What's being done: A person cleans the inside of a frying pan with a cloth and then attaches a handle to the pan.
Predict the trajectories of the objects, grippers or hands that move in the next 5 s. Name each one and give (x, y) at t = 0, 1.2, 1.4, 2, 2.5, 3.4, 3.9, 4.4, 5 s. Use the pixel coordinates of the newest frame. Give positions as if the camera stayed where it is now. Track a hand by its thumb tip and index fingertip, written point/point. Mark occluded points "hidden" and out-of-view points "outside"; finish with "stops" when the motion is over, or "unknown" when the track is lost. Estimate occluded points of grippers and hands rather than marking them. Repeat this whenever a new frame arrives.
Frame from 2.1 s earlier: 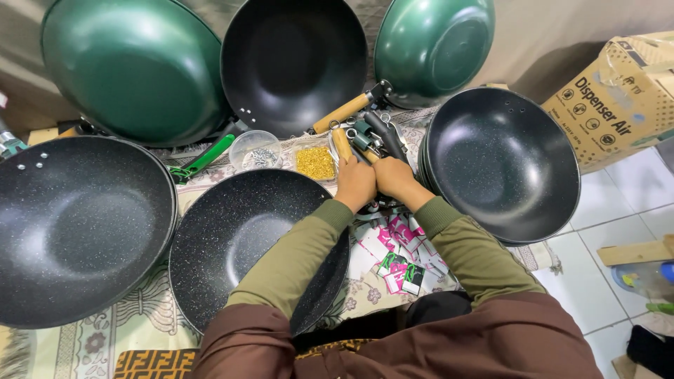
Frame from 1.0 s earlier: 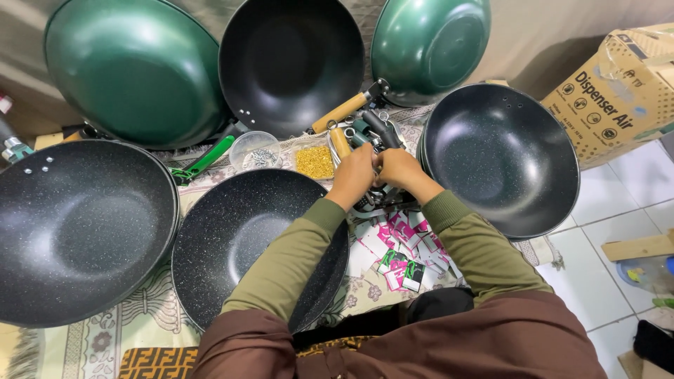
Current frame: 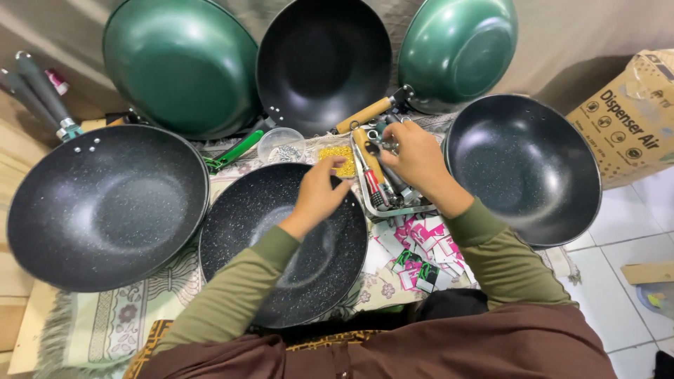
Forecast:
speckled black wok with green exterior: (282, 244) (282, 244) (282, 244) (282, 244) (283, 245) (279, 231) (294, 230) (278, 222) (285, 230)
green and chrome handle bracket: (385, 144) (324, 198) (332, 194) (340, 189) (341, 193) (347, 163) (328, 131) (268, 123) (280, 136)
left hand: (349, 183)/(344, 160) (315, 211)/(316, 201) (317, 214)/(318, 206) (375, 247)/(346, 220) (371, 266)/(351, 232) (344, 251)/(352, 205) (270, 225)/(273, 176) (236, 200)/(248, 194) (260, 230)/(261, 235)
right hand: (383, 152)/(388, 138) (327, 200)/(327, 198) (333, 195)/(334, 198) (339, 192)/(339, 190) (341, 197)/(342, 196) (344, 166)/(344, 166) (329, 131)/(324, 137) (277, 125)/(277, 131) (289, 135)/(287, 142)

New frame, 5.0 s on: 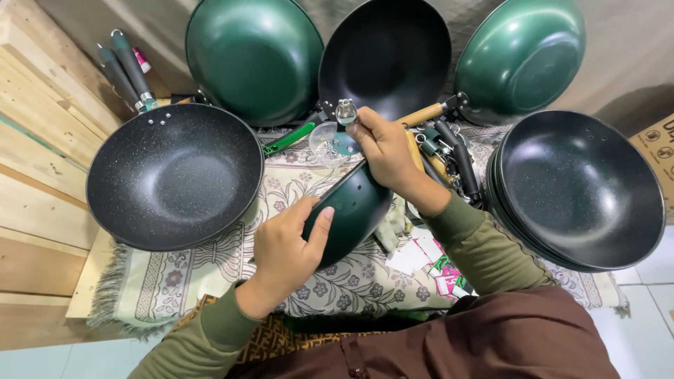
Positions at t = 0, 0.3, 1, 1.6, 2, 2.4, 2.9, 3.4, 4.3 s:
green and chrome handle bracket: (345, 126) (350, 133) (354, 187) (341, 198) (343, 198) (343, 200) (341, 200) (339, 198) (333, 201)
left hand: (327, 208)/(324, 215) (333, 218)/(329, 227) (317, 213)/(324, 227) (318, 210)/(322, 228) (316, 209)/(321, 230) (316, 210)/(321, 230) (317, 211)/(321, 230) (311, 208)/(317, 226) (311, 208)/(310, 229)
right hand: (354, 126)/(351, 133) (359, 132)/(358, 144) (351, 174)/(349, 177) (338, 194)/(341, 187) (339, 195)/(338, 183) (339, 201)/(338, 188) (340, 201)/(338, 188) (336, 197)/(335, 186) (331, 199)/(329, 189)

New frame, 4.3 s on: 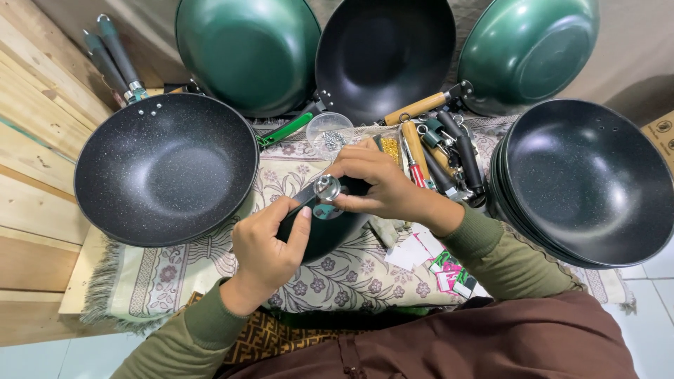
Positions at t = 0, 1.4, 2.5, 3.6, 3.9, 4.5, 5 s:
speckled black wok with green exterior: (322, 218) (319, 214) (320, 212) (320, 211) (314, 206) (314, 206) (319, 201)
green and chrome handle bracket: (326, 197) (332, 200) (333, 201) (335, 208) (334, 226) (318, 233) (308, 216)
left hand: (303, 205)/(303, 226) (327, 216)/(302, 224) (325, 212)/(303, 226) (332, 223)/(304, 234) (325, 238)/(320, 234) (322, 223)/(308, 246) (304, 210)/(301, 234)
right hand: (325, 195)/(323, 184) (328, 200)/(322, 186) (329, 197)/(322, 186) (335, 216)/(335, 198) (332, 226)/(331, 213) (324, 229)/(322, 215) (326, 202)/(311, 165)

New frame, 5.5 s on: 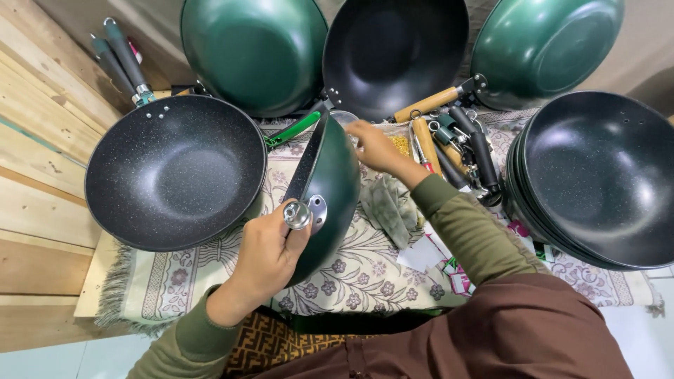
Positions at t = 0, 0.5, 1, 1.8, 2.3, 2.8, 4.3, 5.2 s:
speckled black wok with green exterior: (322, 192) (319, 191) (320, 192) (319, 194) (314, 208) stops
green and chrome handle bracket: (304, 215) (299, 212) (309, 211) (310, 213) (321, 226) (324, 228) stops
clear plastic cup of screws: (343, 123) (349, 127) (395, 186) stops
left hand: (304, 208)/(302, 239) (298, 210)/(298, 240) (305, 210)/(301, 237) (307, 206)/(304, 236) (313, 219)/(307, 243) (321, 225)/(310, 244) (327, 227)/(312, 243) (329, 228)/(315, 243)
right hand: (352, 148)/(337, 133) (350, 155)/(354, 156) (394, 212)/(394, 208) (359, 180)/(360, 169) (321, 183)/(331, 187) (320, 170)/(343, 191) stops

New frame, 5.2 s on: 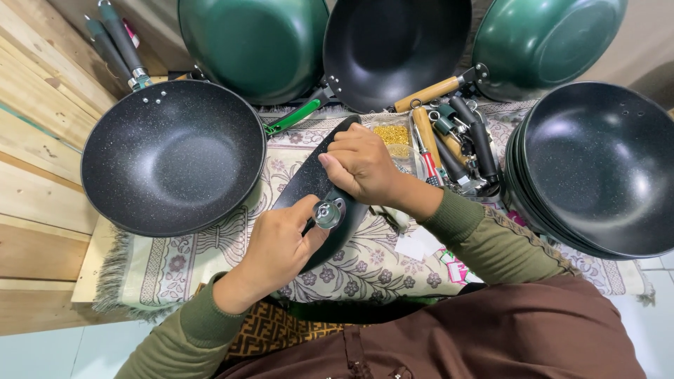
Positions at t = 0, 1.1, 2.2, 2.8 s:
left hand: (329, 213)/(314, 228) (328, 214)/(314, 231) (327, 211)/(314, 230) (340, 229)/(318, 228)
right hand: (323, 153)/(341, 176) (318, 160)/(335, 182) (334, 220)/(330, 197) (333, 217)/(330, 197)

